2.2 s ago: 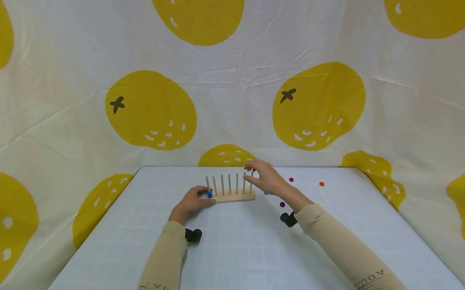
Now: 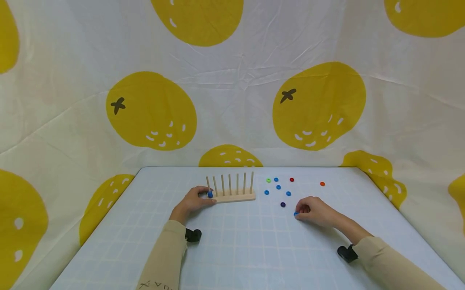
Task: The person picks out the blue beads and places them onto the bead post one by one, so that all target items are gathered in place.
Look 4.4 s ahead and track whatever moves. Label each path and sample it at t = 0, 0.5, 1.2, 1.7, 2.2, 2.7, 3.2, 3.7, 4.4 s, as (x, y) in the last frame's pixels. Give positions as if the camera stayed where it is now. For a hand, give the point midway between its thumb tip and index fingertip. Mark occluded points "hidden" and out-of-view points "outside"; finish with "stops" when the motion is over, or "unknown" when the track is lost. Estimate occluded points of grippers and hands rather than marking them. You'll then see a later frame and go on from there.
blue bead: (296, 213) (289, 207) (269, 191) (256, 185) (243, 181) (231, 179) (217, 174) (207, 175) (209, 179)
right hand: (296, 218) (288, 213) (268, 196) (255, 189) (241, 186) (229, 182) (214, 178) (205, 178) (205, 183)

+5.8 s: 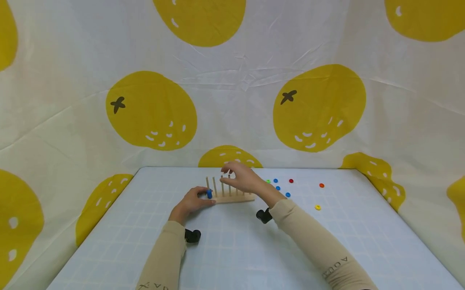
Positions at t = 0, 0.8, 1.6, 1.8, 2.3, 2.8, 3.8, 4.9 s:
blue bead: (288, 194) (288, 194) (288, 194) (288, 194) (288, 195) (286, 197) (270, 185) (246, 181)
right hand: (220, 178) (265, 179) (286, 190) (288, 194) (288, 198) (286, 200) (269, 189) (245, 184)

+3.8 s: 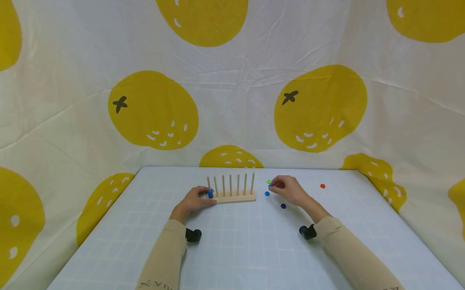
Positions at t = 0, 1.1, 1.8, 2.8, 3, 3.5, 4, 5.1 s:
blue bead: (271, 185) (248, 180) (228, 176) (208, 174) (207, 176) (208, 178) (208, 180) (210, 190)
right hand: (270, 189) (246, 184) (226, 179) (205, 178) (205, 179) (206, 181) (206, 182) (244, 180)

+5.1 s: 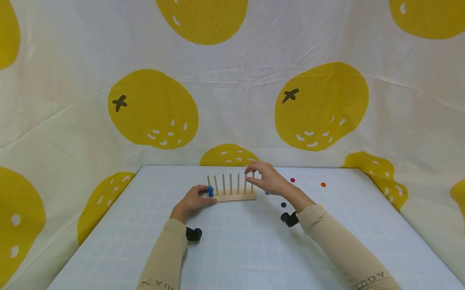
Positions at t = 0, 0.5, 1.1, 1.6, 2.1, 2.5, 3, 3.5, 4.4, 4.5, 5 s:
blue bead: (279, 187) (279, 187) (279, 187) (279, 187) (279, 188) (277, 188) (270, 183) (262, 180) (239, 176) (235, 175) (220, 175)
right hand: (245, 178) (269, 179) (279, 184) (279, 188) (278, 190) (277, 191) (269, 186) (261, 184) (237, 180) (234, 179) (218, 178)

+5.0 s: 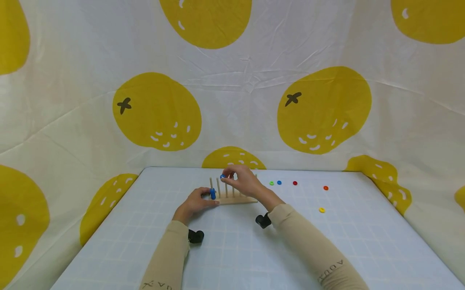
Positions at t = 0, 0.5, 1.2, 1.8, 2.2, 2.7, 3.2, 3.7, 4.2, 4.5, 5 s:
blue bead: (222, 177) (215, 175) (211, 177) (212, 181) (212, 188) stops
right hand: (220, 180) (213, 177) (208, 181) (209, 185) (210, 184) (217, 179) (244, 177) (267, 184) (273, 192) (272, 196) (270, 198)

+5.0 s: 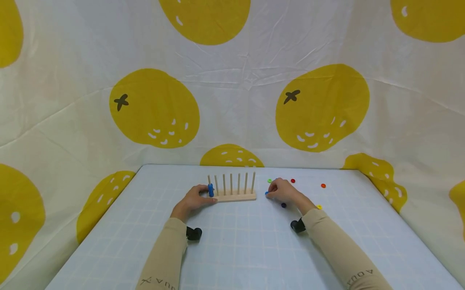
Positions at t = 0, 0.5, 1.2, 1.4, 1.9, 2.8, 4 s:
blue bead: (267, 193) (261, 190) (254, 187) (252, 187) (243, 185) (224, 176) (209, 174)
right hand: (268, 196) (261, 195) (253, 191) (250, 191) (241, 188) (222, 180) (206, 177)

